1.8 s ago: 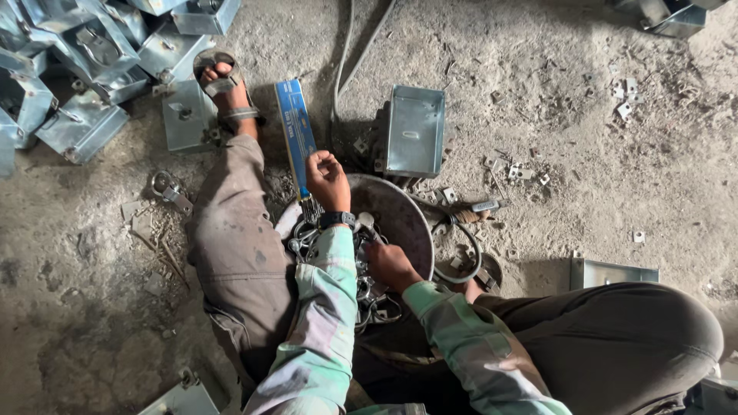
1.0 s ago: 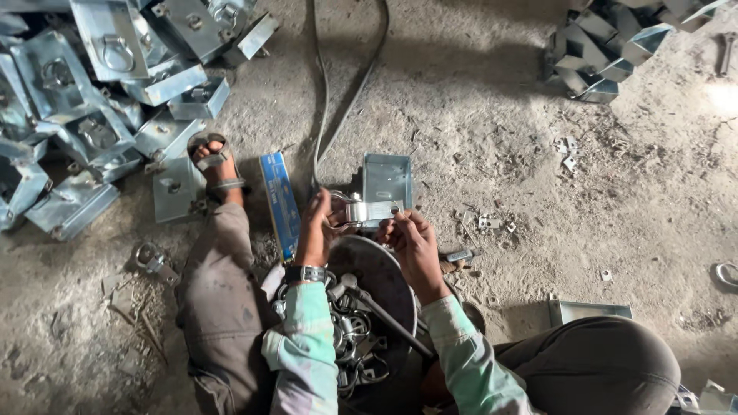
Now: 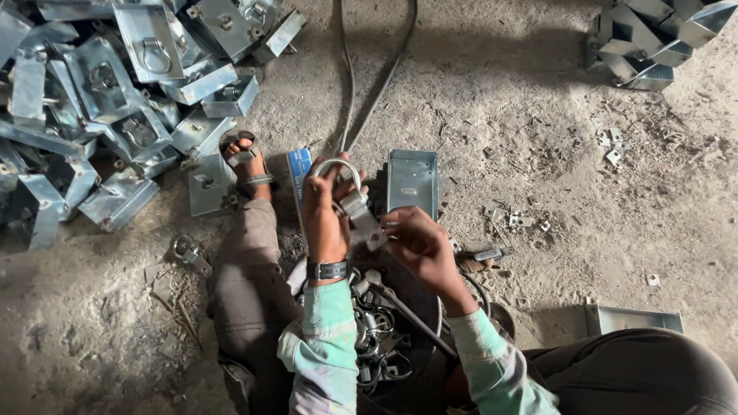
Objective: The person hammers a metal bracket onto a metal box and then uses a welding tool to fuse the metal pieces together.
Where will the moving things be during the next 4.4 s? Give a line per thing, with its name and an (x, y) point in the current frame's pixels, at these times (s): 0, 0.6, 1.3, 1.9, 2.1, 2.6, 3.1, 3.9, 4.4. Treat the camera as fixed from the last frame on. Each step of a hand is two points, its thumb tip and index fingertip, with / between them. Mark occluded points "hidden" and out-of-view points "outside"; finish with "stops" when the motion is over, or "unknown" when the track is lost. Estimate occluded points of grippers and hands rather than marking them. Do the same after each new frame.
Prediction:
metal bracket with ring: (354, 204) (410, 207) (433, 199) (414, 179) (413, 178) (416, 182) (422, 184) (429, 186) (433, 187)
ball-peen hammer: (404, 309) (404, 309) (404, 309) (404, 309) (396, 308) (422, 279) (418, 185) (427, 186) (430, 216)
left hand: (312, 180)/(325, 159) (377, 189)/(385, 178) (419, 173)/(428, 180) (412, 153)/(410, 163) (410, 152)/(410, 158) (419, 156)/(414, 157) (424, 161)/(418, 158) (429, 164)/(424, 164) (431, 165)/(425, 166)
right hand: (387, 244)/(382, 220) (421, 223)/(433, 200) (435, 218)/(470, 202) (386, 325)/(396, 297) (400, 327)/(402, 311) (431, 313)/(429, 291) (432, 232)/(442, 205) (441, 234)/(453, 210) (513, 256)/(527, 243)

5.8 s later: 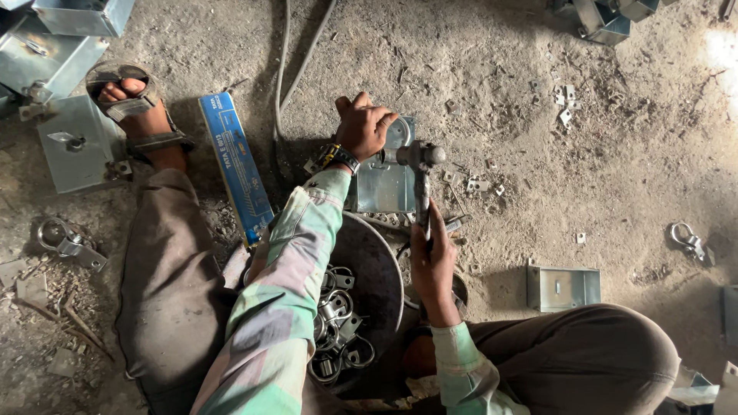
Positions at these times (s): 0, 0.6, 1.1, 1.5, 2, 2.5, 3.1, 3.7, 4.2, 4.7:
metal bracket with ring: (394, 145) (396, 149) (382, 135) (397, 132) (385, 137) (388, 140) (385, 137) (378, 135) (373, 135) (367, 134)
ball-peen hammer: (422, 196) (622, 297) (435, 214) (458, 201) (437, 208) (440, 207) (409, 189) (426, 194) (443, 181) (406, 199)
left hand: (397, 117)/(389, 119) (398, 122)/(387, 126) (386, 105)/(378, 98) (385, 98)/(380, 110) (376, 107)/(373, 115) (385, 109)/(376, 112) (380, 109)/(373, 112) (367, 103)/(360, 101) stops
right hand: (417, 226)/(432, 200) (606, 302)/(585, 295) (429, 246)/(433, 233) (447, 224)/(452, 208) (426, 228)/(427, 220) (427, 228)/(432, 216) (408, 220)/(414, 202) (418, 214)/(427, 197) (430, 219)/(439, 192) (410, 229)/(414, 212)

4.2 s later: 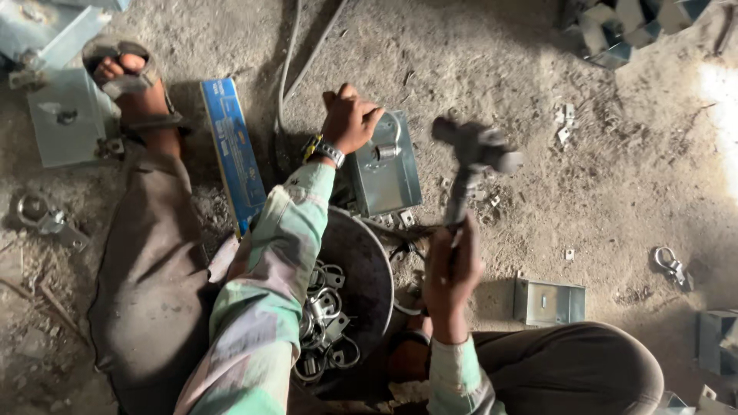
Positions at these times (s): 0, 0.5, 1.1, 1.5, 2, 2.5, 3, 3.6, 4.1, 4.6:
galvanized metal box: (386, 165) (386, 165) (386, 165) (393, 193) (396, 188) (382, 154) (377, 150) (375, 139) (360, 136) (383, 128)
metal bracket with ring: (387, 141) (382, 139) (380, 144) (381, 156) (384, 172) (378, 149) (376, 148) (371, 150) (378, 164) (389, 165)
ball-peen hammer: (460, 194) (417, 211) (419, 202) (510, 229) (503, 235) (474, 219) (518, 184) (513, 195) (538, 215) (578, 263)
left hand: (385, 111)/(378, 110) (383, 110)/(376, 111) (378, 116)/(368, 123) (384, 231)/(382, 141) (395, 218)/(407, 160) (378, 185)/(386, 160) (373, 194)/(380, 169) (384, 181)/(379, 172) (380, 106)/(367, 90) (400, 131)/(381, 107)
right hand: (445, 230)/(455, 204) (418, 237)/(423, 221) (410, 224)/(415, 206) (474, 229)/(475, 216) (453, 228)/(454, 212) (436, 220)/(440, 204) (463, 202)/(476, 176) (466, 210)/(476, 187) (478, 222)/(482, 204) (475, 264)/(488, 242)

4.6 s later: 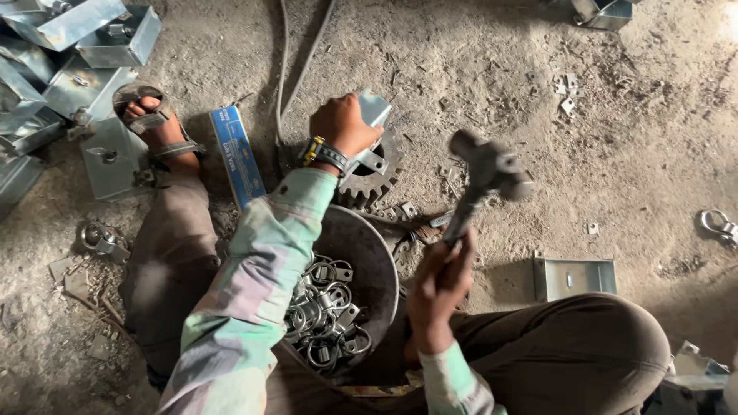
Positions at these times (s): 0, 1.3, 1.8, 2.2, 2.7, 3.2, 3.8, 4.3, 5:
galvanized metal box: (361, 129) (355, 162) (354, 172) (362, 166) (351, 164) (360, 150) stops
metal bracket with ring: (374, 163) (358, 154) (355, 165) (357, 162) (351, 150) (356, 143) stops
ball-peen hammer: (466, 210) (423, 249) (357, 300) (371, 280) stops
welding electrode holder with rod and cable: (434, 227) (434, 227) (434, 227) (434, 227) (435, 229) (455, 222) (396, 196) (397, 193) (389, 191)
left hand: (376, 128)/(356, 110) (323, 159)/(314, 162) (333, 173)/(299, 173) (353, 152)/(355, 154) (354, 150)/(353, 147) (350, 141)/(355, 136) (349, 139)/(347, 137) (352, 135)/(350, 133) (344, 135)/(341, 134)
right hand: (441, 240)/(454, 217) (412, 247)/(408, 245) (337, 291)/(339, 289) (356, 271)/(375, 269) (440, 220)/(437, 233) (457, 214)/(454, 213) (352, 213)/(417, 192) (358, 207)/(415, 186) (352, 207)/(408, 184)

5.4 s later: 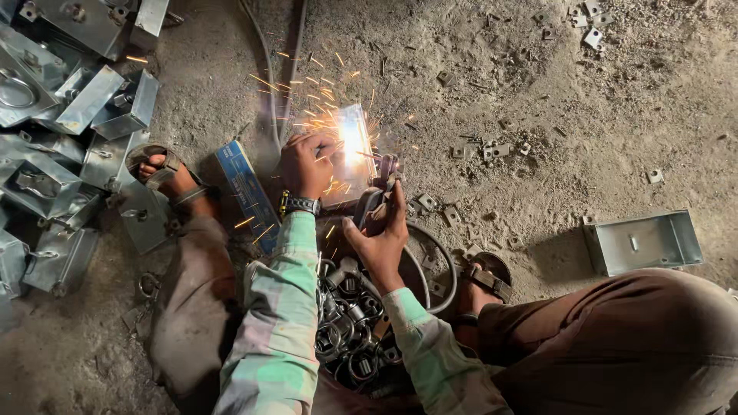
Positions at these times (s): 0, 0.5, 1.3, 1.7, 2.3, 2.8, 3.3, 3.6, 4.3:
galvanized metal box: (345, 156) (345, 156) (345, 156) (345, 156) (345, 156) (345, 156) (334, 163) (326, 161) (280, 133)
metal bracket with ring: (340, 148) hidden hidden hidden (342, 147) (341, 147) (334, 154) (324, 147) (292, 131)
welding electrode holder with rod and cable: (378, 195) (379, 195) (382, 194) (384, 193) (408, 185) (434, 187) (481, 197) (474, 198) (466, 206)
left hand: (332, 146)/(329, 144) (334, 148)/(329, 148) (336, 147)/(330, 147) (335, 146)/(330, 148) (332, 146)/(328, 142) (334, 145)/(321, 137) (384, 195)/(313, 167) (362, 191)/(308, 168) (258, 210)/(277, 151)
right hand: (347, 220)/(399, 180) (348, 221)/(398, 181) (351, 217)/(399, 181) (352, 218)/(398, 181) (371, 208)/(423, 179) (399, 200)/(454, 180) (452, 198)/(502, 192) (451, 203)/(497, 193) (448, 210)/(491, 195)

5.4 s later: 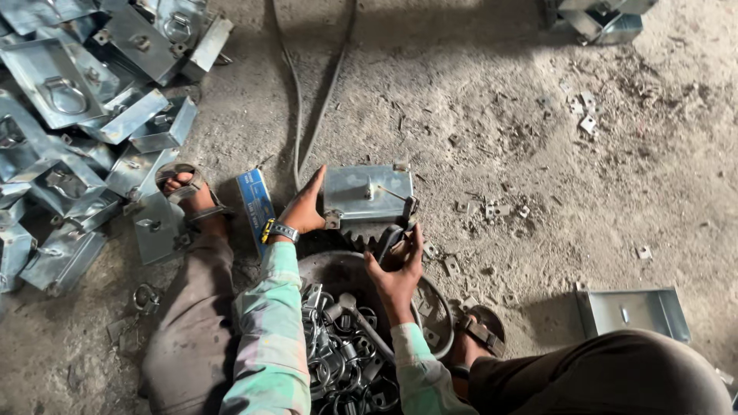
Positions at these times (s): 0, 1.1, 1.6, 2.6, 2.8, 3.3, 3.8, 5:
galvanized metal box: (367, 194) (373, 192) (372, 191) (386, 182) (392, 184) (398, 183) (398, 179) (393, 184)
metal bracket with ring: (370, 189) hidden hidden (404, 178) (409, 181) hidden hidden hidden
welding electrode holder with rod and cable: (398, 232) (409, 230) (406, 230) (444, 223) (429, 220) (422, 224) (422, 222) (416, 228)
left hand: (330, 221)/(322, 163) (332, 221)/(328, 165) (331, 222)/(328, 165) (364, 204)/(349, 140) (370, 214)/(357, 145) (378, 210)/(370, 151) (373, 206)/(372, 156) (373, 205)/(359, 144)
right hand: (366, 254)/(418, 222) (384, 251)/(424, 217) (380, 253)/(420, 219) (421, 260)/(458, 204) (407, 260)/(444, 201) (402, 261)/(422, 210) (405, 259)/(426, 197) (399, 257)/(419, 207)

